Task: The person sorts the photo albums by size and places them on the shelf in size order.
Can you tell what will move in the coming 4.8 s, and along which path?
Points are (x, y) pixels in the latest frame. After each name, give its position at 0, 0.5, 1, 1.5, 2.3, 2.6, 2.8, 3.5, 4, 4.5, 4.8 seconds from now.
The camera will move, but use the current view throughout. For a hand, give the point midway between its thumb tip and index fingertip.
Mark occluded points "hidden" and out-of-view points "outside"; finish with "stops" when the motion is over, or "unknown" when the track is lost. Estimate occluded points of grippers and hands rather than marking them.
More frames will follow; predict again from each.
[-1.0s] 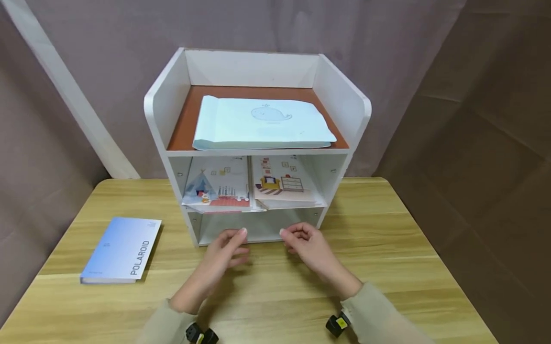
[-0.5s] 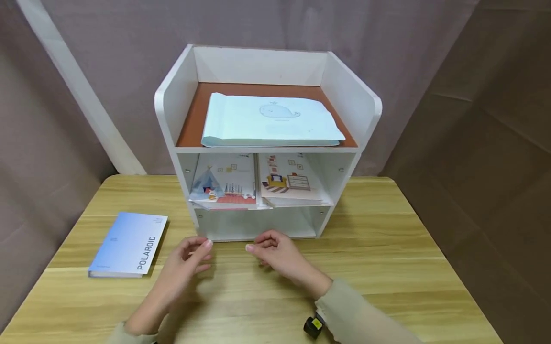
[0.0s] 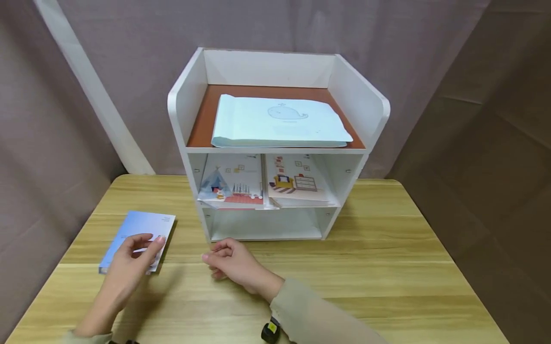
blue and white Polaroid photo album: (139, 239) (142, 241) (152, 240) (156, 244) (159, 258) (166, 264) (169, 267) (201, 275) (225, 270) (242, 258) (247, 253)
left hand: (169, 236) (136, 234) (155, 245) (148, 243) (151, 255) (159, 267) (162, 272) (192, 273) (215, 268) (228, 269) (234, 269)
right hand: (218, 251) (189, 244) (183, 247) (181, 253) (184, 265) (194, 264) (197, 258) (223, 257) (247, 254) (265, 245) (270, 239)

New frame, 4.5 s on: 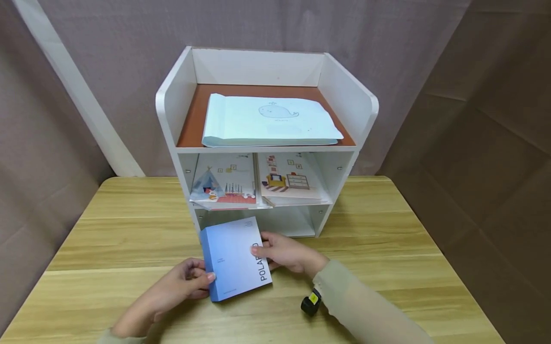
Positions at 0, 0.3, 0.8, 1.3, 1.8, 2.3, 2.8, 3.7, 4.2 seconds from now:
blue and white Polaroid photo album: (236, 258) (241, 252) (237, 242) (235, 238) (233, 234) (231, 226) (230, 220) stops
left hand: (222, 269) (228, 269) (229, 256) (226, 251) (223, 251) (221, 244) (225, 240) stops
right hand: (259, 244) (264, 238) (262, 233) (258, 244) (257, 256) (255, 244) stops

